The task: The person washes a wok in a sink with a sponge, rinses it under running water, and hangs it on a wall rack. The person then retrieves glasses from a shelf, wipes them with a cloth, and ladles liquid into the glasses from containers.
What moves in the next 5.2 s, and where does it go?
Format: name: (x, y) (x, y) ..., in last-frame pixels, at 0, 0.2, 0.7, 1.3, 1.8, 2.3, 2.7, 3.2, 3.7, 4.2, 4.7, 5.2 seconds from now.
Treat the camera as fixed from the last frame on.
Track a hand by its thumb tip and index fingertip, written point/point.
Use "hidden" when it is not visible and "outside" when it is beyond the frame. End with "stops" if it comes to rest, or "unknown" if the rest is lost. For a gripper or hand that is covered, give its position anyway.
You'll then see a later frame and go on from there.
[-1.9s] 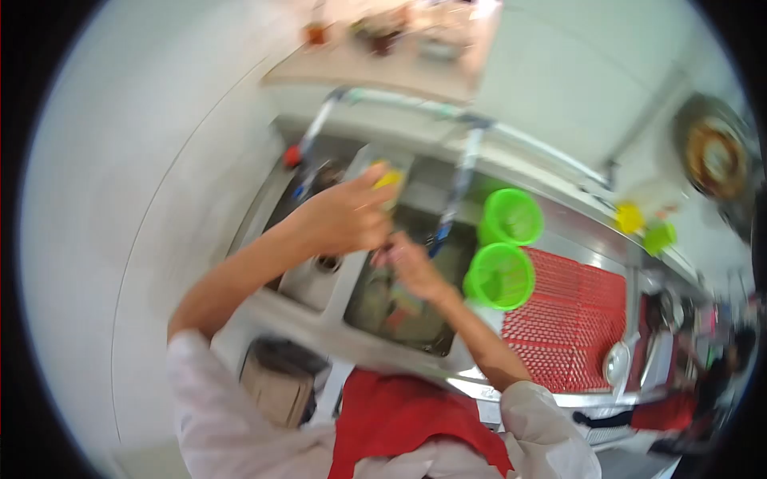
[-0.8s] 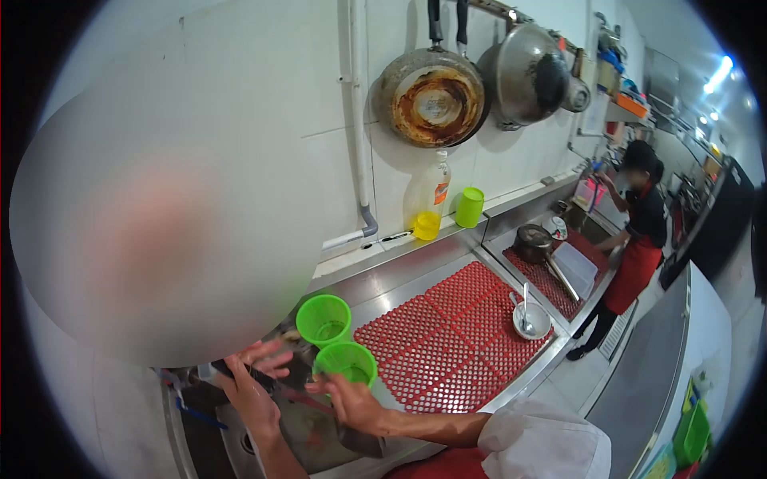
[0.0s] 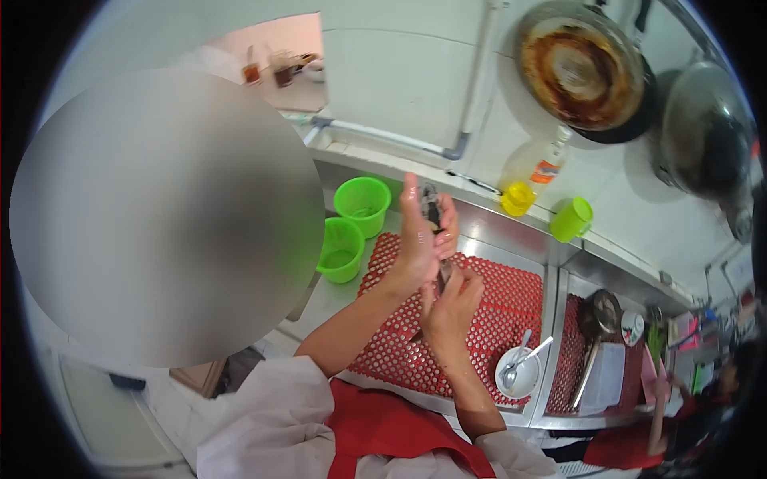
metal wok spatula: (439, 266) (433, 284) (448, 240) (686, 176) (711, 77) (710, 75) (715, 81) hidden hidden hidden hidden hidden
left hand: (402, 174)/(441, 221) (386, 172)/(415, 221) (382, 138)/(421, 157) (609, 132)/(607, 141) (593, 126)/(594, 128) (593, 125)/(591, 124) (595, 127)/(594, 123) (594, 128)/(593, 124) (596, 128)/(596, 126) (595, 129)/(594, 125) (595, 130)/(595, 125) (587, 183)/(579, 167)
right hand: (432, 281)/(459, 261) (420, 299)/(426, 303) (441, 266)/(437, 276) (686, 181)/(665, 195) unknown

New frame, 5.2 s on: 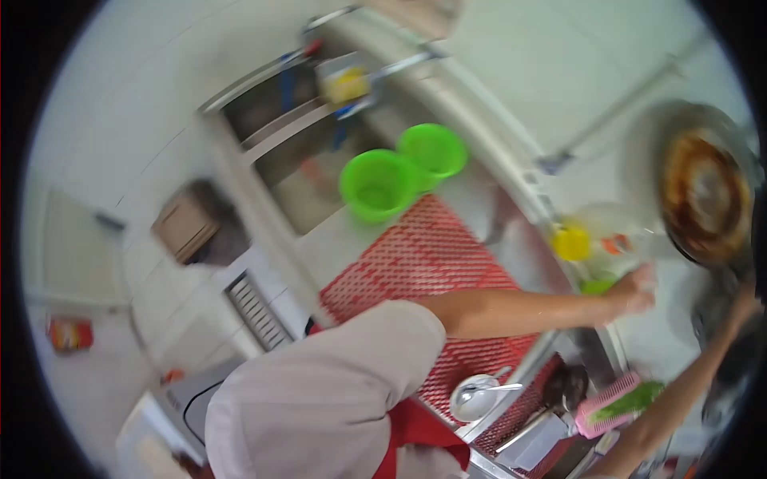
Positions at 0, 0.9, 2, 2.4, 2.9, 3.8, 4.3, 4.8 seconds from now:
long steel ladle: hidden hidden (284, 183) (298, 187) (403, 296) hidden hidden hidden
orange vegetable peeler: (312, 171) (311, 173) hidden hidden hidden (469, 322) hidden hidden
left hand: (652, 297)/(653, 272) (326, 204)/(319, 200) (305, 133)/(302, 159) (313, 192)/(313, 193) (297, 204)/(301, 196) (457, 323)/(462, 303) (696, 330)/(695, 290) (715, 332)/(717, 311)

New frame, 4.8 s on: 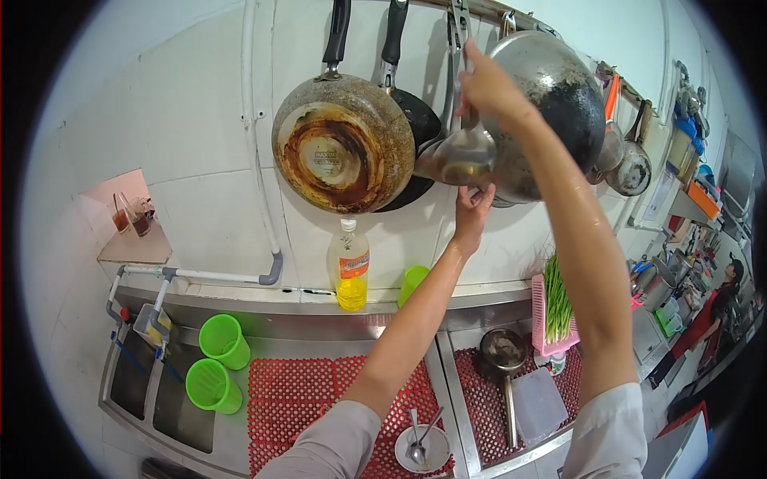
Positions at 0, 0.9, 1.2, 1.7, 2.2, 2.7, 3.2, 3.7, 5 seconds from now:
long steel ladle: (467, 102) (446, 137) (446, 137) (446, 137) (446, 137) (446, 137) hidden hidden hidden
orange vegetable peeler: hidden (295, 433) (285, 433) (324, 469) (473, 461) (478, 476) (542, 451) hidden hidden
left hand: (490, 186)/(478, 173) (342, 408)/(343, 399) (263, 446)/(257, 441) (338, 470)/(320, 443) (342, 472)/(333, 448) (334, 442)/(333, 445) (540, 372)/(536, 367) (630, 349)/(629, 347) (677, 370)/(671, 371)
right hand: (457, 78)/(465, 50) (460, 195)/(465, 172) (318, 435)/(309, 420) outside/(348, 473) (454, 466)/(460, 457) outside (632, 329)/(634, 332) (628, 290)/(627, 291) (663, 402)/(660, 405)

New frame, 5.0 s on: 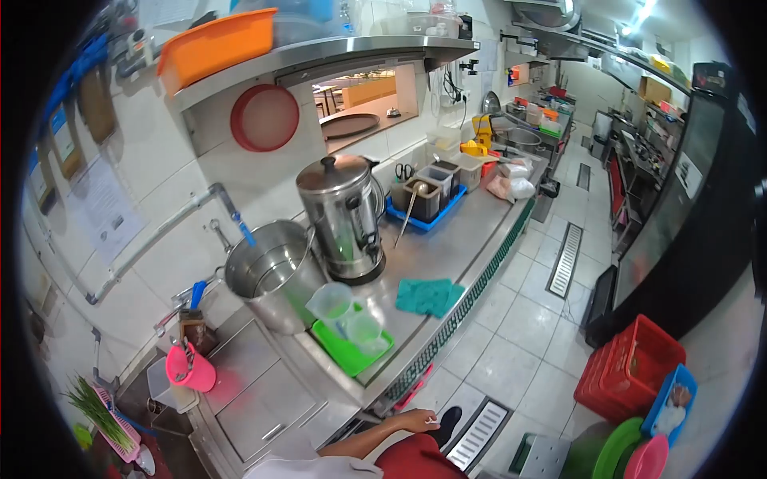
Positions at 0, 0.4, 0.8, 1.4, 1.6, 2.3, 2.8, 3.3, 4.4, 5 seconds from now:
pair of large glass mugs: hidden hidden hidden hidden hidden hidden hidden (482, 267) (479, 258) (508, 293)
left hand: (439, 428)/(434, 422) (484, 364)/(480, 370) (531, 245)/(530, 252) (535, 222)/(537, 227) (557, 241)/(556, 238) (587, 294)/(582, 300) (527, 310)/(527, 312) (488, 273)/(484, 272) (483, 258)/(484, 260) (512, 302)/(509, 303)
right hand: (467, 457)/(462, 459) (522, 334)/(519, 339) (563, 265)/(561, 270) (563, 218)/(566, 221) (568, 221)/(566, 226) (570, 246)/(564, 247) (541, 264)/(535, 264) (503, 249)/(502, 247) (494, 244)/(495, 241) (501, 260)/(500, 259)

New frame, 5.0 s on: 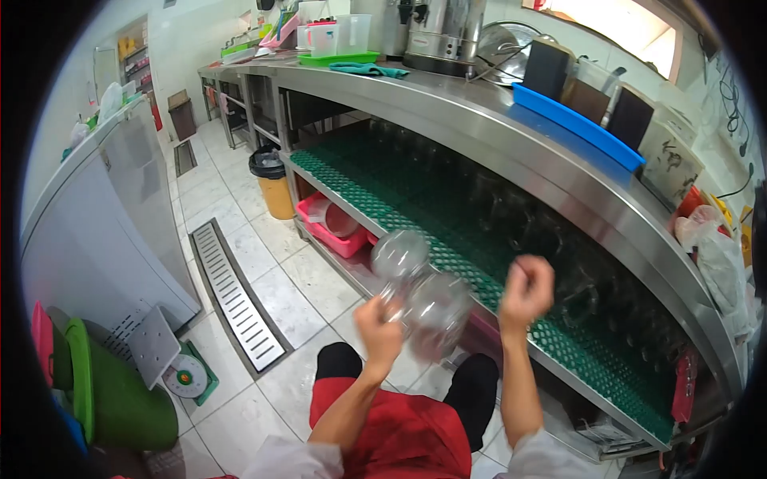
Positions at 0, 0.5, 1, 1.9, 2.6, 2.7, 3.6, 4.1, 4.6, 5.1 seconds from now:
pair of large glass mugs: (419, 291) hidden hidden outside outside outside (526, 96) (545, 56) stops
teal cloth: (369, 71) (369, 71) (369, 71) (369, 71) (540, 111) (425, 82) (393, 75) stops
orange cloth: hidden hidden hidden hidden hidden hidden hidden hidden (708, 216) (718, 187)

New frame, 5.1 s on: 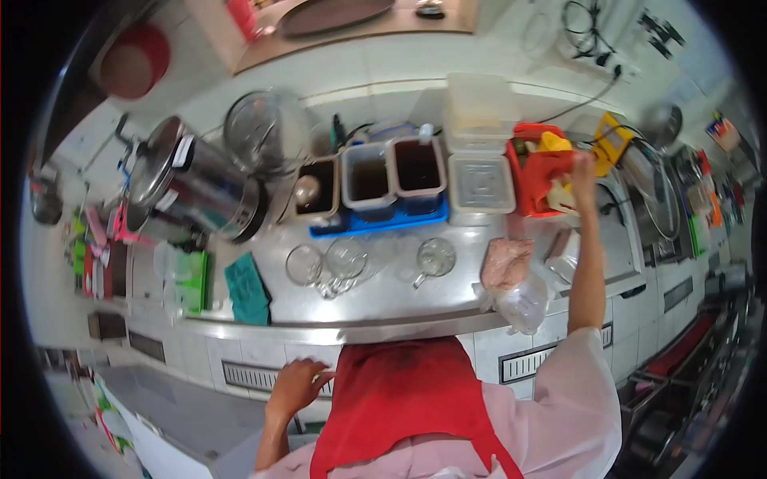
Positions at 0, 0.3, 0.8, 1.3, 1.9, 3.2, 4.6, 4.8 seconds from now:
pair of large glass mugs: (326, 263) (326, 263) (326, 263) (326, 263) (317, 269) (260, 388) (301, 270) (300, 269)
orange cloth: (546, 175) (570, 239) (349, 382) (371, 388) (349, 257) (250, 337) (424, 347) (484, 288)
left hand: (330, 373)/(326, 369) (367, 346)/(387, 334) (336, 395)/(345, 381) (319, 315)/(315, 304) (335, 294)/(332, 301) (258, 398)/(257, 395) (323, 286)/(318, 291) (331, 289)/(321, 290)
right hand: (573, 158)/(571, 159) (624, 229)/(618, 198) (330, 355)/(320, 336) (357, 343)/(375, 326) (345, 266)/(342, 258) (241, 353)/(239, 343) (437, 330)/(421, 328) (473, 307)/(471, 293)

